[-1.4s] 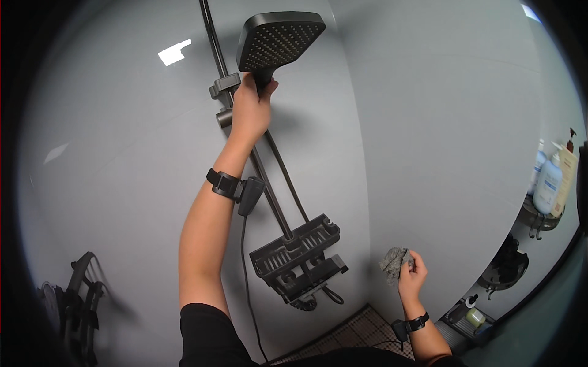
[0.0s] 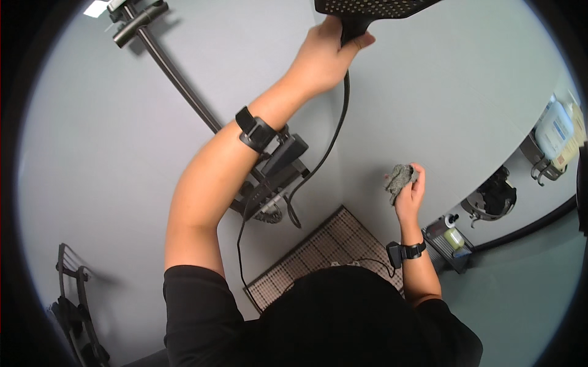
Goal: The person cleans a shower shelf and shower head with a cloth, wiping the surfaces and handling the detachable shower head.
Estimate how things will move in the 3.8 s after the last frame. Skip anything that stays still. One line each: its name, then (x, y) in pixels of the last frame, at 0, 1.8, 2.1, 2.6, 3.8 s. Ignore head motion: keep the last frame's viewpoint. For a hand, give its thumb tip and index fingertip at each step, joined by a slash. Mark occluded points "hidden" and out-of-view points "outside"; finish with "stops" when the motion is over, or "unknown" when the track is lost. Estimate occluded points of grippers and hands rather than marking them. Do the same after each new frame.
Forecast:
dark handheld shower head: (363, 11) (349, 183) (349, 181) (354, 180) (364, 188)
gray cleaning cloth: (398, 182) (375, 163) (350, 188) (370, 167) (374, 207)
left hand: (371, 43)/(357, 35) (339, 220)/(333, 206) (338, 216)/(332, 201) (341, 215)/(334, 201) (347, 224)/(337, 205)
right hand: (405, 177)/(407, 164) (377, 172)/(374, 158) (360, 201)/(350, 190) (380, 169)/(378, 158) (377, 211)/(365, 189)

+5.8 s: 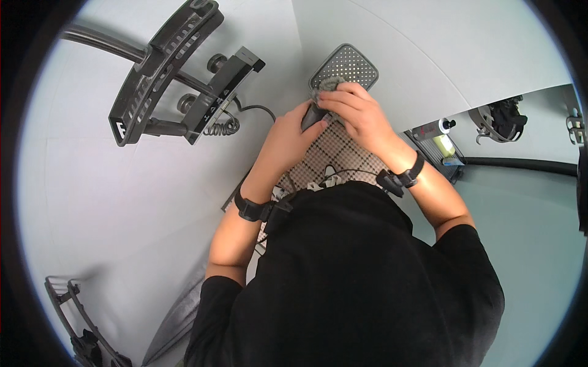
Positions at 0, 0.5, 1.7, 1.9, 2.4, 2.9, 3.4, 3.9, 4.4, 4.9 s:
dark handheld shower head: (342, 74) (342, 63) (329, 61) (330, 57) (316, 68) (309, 73) (299, 65) (312, 43) (300, 17) (299, 33)
gray cleaning cloth: (326, 89) (333, 85) (350, 97) (359, 76) (326, 60) (329, 56) (320, 45) (390, 50) outside outside
left hand: (326, 124)/(315, 106) (323, 123)/(316, 107) (321, 112)/(310, 96) (320, 108)/(316, 92) (323, 117)/(317, 119) (318, 122)/(317, 123) (320, 127)/(312, 114) (320, 123)/(316, 95) (316, 111)/(313, 79) (319, 104)/(311, 88)
right hand: (345, 112)/(325, 100) (345, 99)/(331, 84) (354, 80)/(344, 66) (340, 77)/(347, 50) (341, 75)/(324, 53) (331, 67)/(330, 54) (330, 66)/(322, 55) (411, 46)/(409, 31) (444, 6)/outside (328, 11)/outside

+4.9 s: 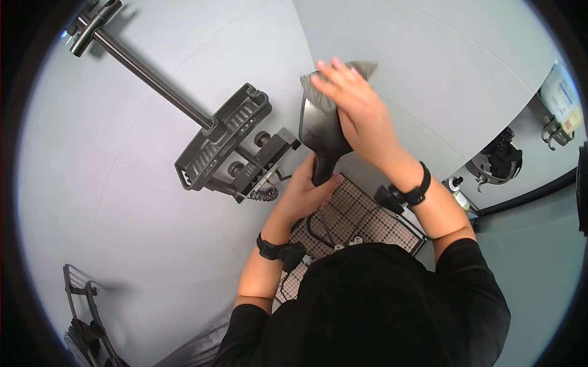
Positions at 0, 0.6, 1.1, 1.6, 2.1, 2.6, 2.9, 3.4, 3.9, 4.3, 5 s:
dark handheld shower head: (323, 124) (322, 114) (331, 151) (314, 121) (293, 105) (309, 116) (297, 117) (306, 117) (299, 85) (311, 2) (182, 106)
gray cleaning cloth: (333, 81) (317, 134) (369, 107) (330, 116) (323, 107) (327, 143) (329, 144) (355, 168) hidden hidden hidden
left hand: (339, 177)/(333, 166) (330, 175)/(325, 162) (335, 184)/(328, 179) (340, 168)/(329, 154) (277, 137)/(311, 153) (270, 141)/(315, 143) (274, 137)/(304, 132) (332, 148)/(333, 137) (343, 131)/(326, 117) (237, 137)/(226, 118) (199, 194)/(110, 158)
right hand: (340, 109)/(311, 90) (323, 144)/(294, 136) (379, 110)/(366, 85) (344, 129)/(323, 109) (324, 135)/(298, 118) (320, 157)/(297, 144) (321, 159)/(300, 145) (359, 166)/(349, 153) (333, 137)/(341, 115) (334, 53)/(347, 37) (216, 77)/(215, 52)

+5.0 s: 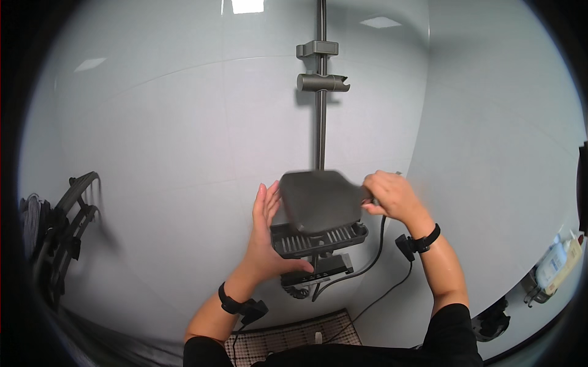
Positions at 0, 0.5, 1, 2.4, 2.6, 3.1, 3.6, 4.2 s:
dark handheld shower head: (326, 200) (318, 213) (449, 58) (405, 41) (427, 42) (433, 50) (428, 47) (445, 62)
gray cleaning cloth: hidden hidden (411, 123) (365, 94) (369, 93) (373, 92) (370, 89) (371, 95)
left hand: (314, 268)/(264, 186) (339, 260)/(284, 189) (299, 266)/(296, 240) (293, 265)/(290, 253) (293, 266)/(291, 253) (271, 215)/(268, 192) (313, 87)/(307, 69) (307, 85)/(303, 74)
right hand: (362, 203)/(370, 185) (351, 201)/(349, 183) (404, 86)/(408, 80) (359, 67)/(354, 63) (372, 63)/(365, 58) (381, 62)/(373, 58) (377, 56)/(373, 54) (381, 65)/(374, 61)

